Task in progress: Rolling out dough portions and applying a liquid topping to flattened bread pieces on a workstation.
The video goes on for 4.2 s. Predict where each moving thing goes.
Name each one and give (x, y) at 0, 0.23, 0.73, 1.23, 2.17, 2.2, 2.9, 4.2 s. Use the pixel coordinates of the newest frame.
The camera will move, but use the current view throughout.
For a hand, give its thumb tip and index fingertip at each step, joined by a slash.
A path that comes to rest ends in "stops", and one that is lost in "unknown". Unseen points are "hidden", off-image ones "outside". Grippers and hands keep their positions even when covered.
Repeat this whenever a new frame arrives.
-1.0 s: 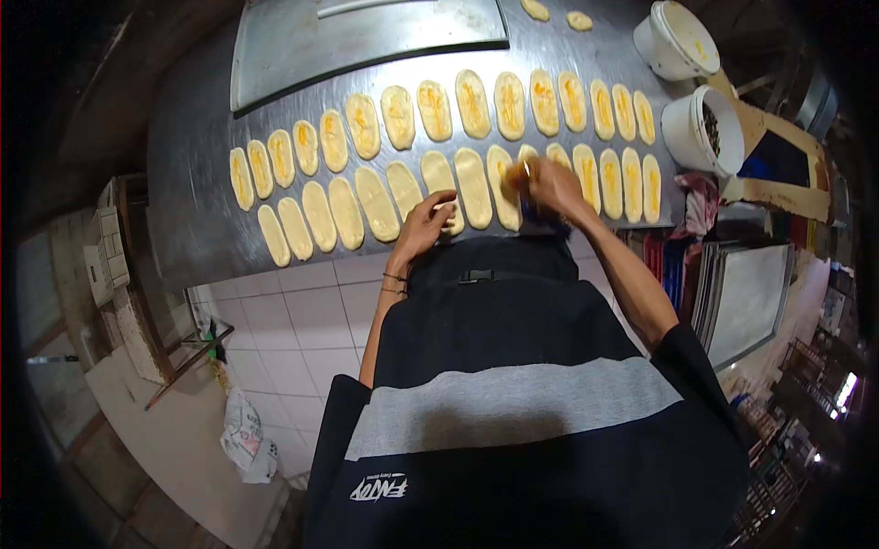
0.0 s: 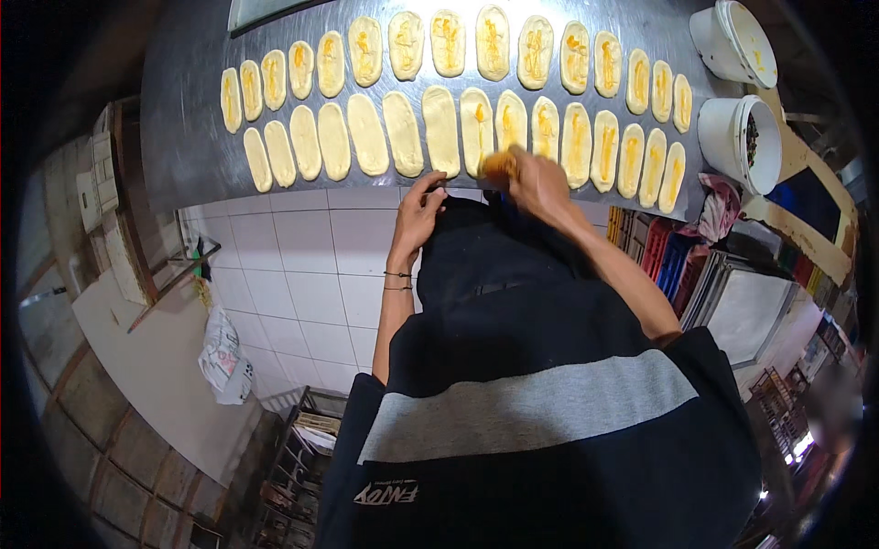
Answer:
orange and blue sauce pouch: (503, 170) (502, 131) (536, 116) (551, 121) (531, 111) (529, 112) (540, 157) (490, 101)
left hand: (439, 189)/(443, 176) (450, 185)/(455, 173) (431, 163)/(438, 151) (417, 158)/(426, 147) (418, 147)/(427, 138) (421, 150)/(429, 141) (427, 147)/(434, 137) (410, 155)/(412, 145)
right hand: (513, 167)/(514, 157) (513, 136)/(517, 128) (545, 119)/(551, 113) (560, 129)/(566, 123) (536, 117)/(544, 115) (537, 122)/(544, 120) (540, 156)/(546, 148) (493, 105)/(503, 100)

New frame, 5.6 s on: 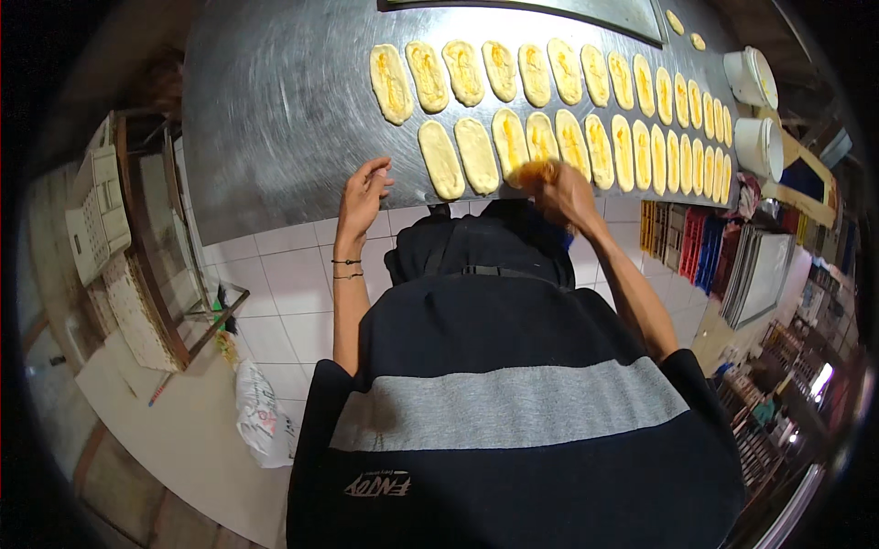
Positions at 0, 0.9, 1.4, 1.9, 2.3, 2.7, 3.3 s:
orange and blue sauce pouch: (536, 178) (527, 190) (490, 170) (484, 185) (551, 201) (536, 225) (511, 167)
left hand: (384, 168)/(391, 159) (403, 177)/(408, 167) (414, 177)/(420, 169) (400, 180)/(407, 172) (373, 171)/(382, 161) (426, 146)/(441, 133) (488, 171)/(501, 146)
right hand: (539, 181)/(544, 174) (532, 191)/(535, 175) (498, 169)/(505, 158) (492, 189)/(495, 164) (554, 197)/(550, 181) (578, 223)/(547, 180) (514, 170)/(552, 143)

